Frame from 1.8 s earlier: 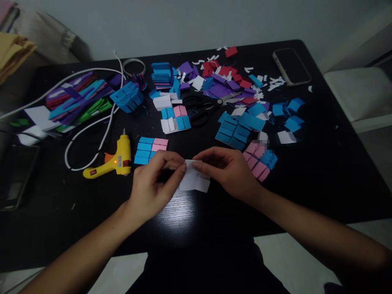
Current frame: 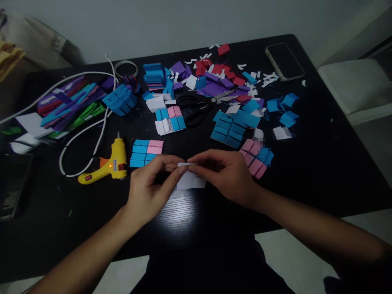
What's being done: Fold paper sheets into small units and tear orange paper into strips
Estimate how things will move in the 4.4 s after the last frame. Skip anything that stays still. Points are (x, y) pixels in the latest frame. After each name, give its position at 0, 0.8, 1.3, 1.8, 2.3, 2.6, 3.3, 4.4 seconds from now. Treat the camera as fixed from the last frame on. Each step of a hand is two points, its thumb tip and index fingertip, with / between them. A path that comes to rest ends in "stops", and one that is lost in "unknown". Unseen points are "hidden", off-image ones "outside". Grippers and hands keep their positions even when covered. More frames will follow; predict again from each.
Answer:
folded white paper: (190, 177) (191, 178) (191, 182) (188, 182) (188, 177) (188, 179) (185, 155) (185, 165)
left hand: (184, 169)/(182, 164) (184, 167)/(184, 167) (183, 166)/(184, 170) (181, 164)/(181, 169) (177, 163)/(177, 167) (178, 163)/(178, 167) (178, 159)/(171, 152) (178, 169)/(184, 154)
right hand: (186, 170)/(186, 162) (185, 171)/(187, 166) (185, 171)/(189, 169) (189, 168)/(191, 168) (188, 163)/(189, 167) (188, 167)/(187, 168) (188, 162)/(196, 150) (194, 156)/(189, 146)

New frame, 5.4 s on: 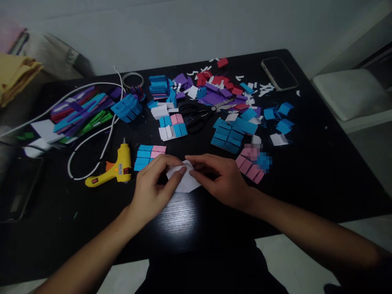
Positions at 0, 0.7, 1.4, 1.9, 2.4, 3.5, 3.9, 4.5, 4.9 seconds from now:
left hand: (182, 171)/(182, 169) (182, 170)/(180, 168) (179, 172)/(178, 164) (177, 170)/(173, 167) (183, 175)/(177, 171) (179, 170)/(183, 168) (179, 170)/(178, 167) (182, 172)/(185, 170) (181, 172)/(182, 173)
right hand: (190, 173)/(182, 159) (193, 172)/(179, 163) (193, 171)/(183, 156) (191, 173)/(187, 157) (196, 173)/(192, 174) (188, 171)/(185, 163) (189, 170)/(186, 159) (191, 170)/(190, 166) (189, 170)/(191, 167)

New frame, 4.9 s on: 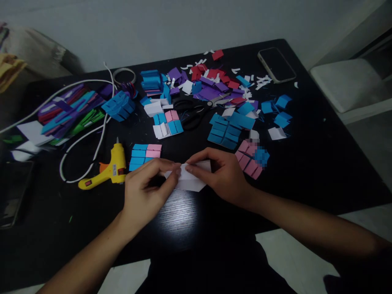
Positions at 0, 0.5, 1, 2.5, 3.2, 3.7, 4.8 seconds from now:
left hand: (177, 171)/(178, 171) (177, 171)/(179, 172) (183, 176)/(185, 176) (177, 172)/(178, 165) (179, 165)/(179, 169) (180, 167)/(178, 169) (179, 170)/(181, 169)
right hand: (185, 168)/(187, 165) (188, 167)/(190, 156) (188, 179)/(185, 170) (191, 175)/(183, 163) (188, 168)/(186, 163) (190, 165)/(186, 166) (185, 170)/(183, 167)

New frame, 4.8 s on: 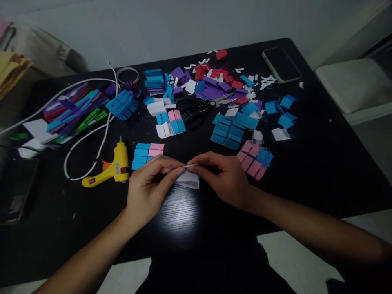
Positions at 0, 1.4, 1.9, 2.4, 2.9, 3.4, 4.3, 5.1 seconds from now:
left hand: (181, 169)/(183, 169) (180, 166)/(180, 167) (179, 163)/(180, 164) (182, 165)/(182, 167) (179, 162)/(180, 164) (185, 171)/(184, 173) (182, 173)/(185, 173) (180, 161)/(179, 165)
right hand: (187, 170)/(186, 166) (186, 173)/(187, 163) (187, 171)/(185, 171) (187, 175)/(185, 176) (189, 169)/(188, 170) (186, 171)/(190, 166) (187, 168)/(186, 166) (190, 168)/(195, 151)

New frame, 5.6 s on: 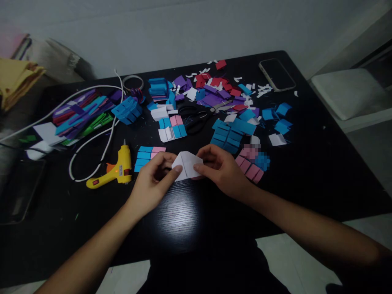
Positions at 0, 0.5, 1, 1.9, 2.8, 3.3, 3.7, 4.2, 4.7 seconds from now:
left hand: (184, 167)/(181, 162) (177, 164)/(180, 164) (181, 170)/(174, 163) (181, 168)/(185, 160) (177, 163)/(172, 169) (178, 161)/(171, 155) (180, 162)/(172, 158) (183, 168)/(171, 151) (172, 162)/(168, 149)
right hand: (191, 169)/(197, 159) (198, 161)/(194, 162) (190, 168)/(196, 156) (192, 171)/(190, 150) (188, 169)/(195, 151) (192, 161)/(195, 152) (192, 161)/(198, 153) stops

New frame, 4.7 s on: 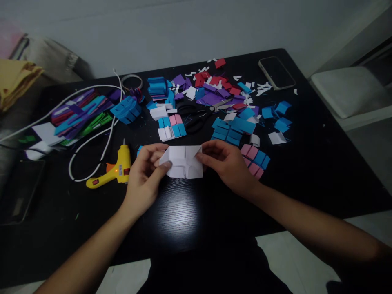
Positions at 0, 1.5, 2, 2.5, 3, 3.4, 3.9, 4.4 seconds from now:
left hand: (172, 161)/(168, 148) (164, 151)/(167, 149) (162, 151)/(167, 148) (166, 153)/(168, 148) (166, 153)/(167, 151) (171, 156)/(168, 150) (177, 160)/(171, 152) (177, 160)/(171, 152)
right hand: (193, 157)/(200, 151) (194, 156)/(197, 151) (194, 155)/(197, 150) (196, 153)/(198, 150) (197, 155)/(195, 143) (194, 159)/(192, 147) (188, 170)/(193, 149) (193, 154)/(194, 158)

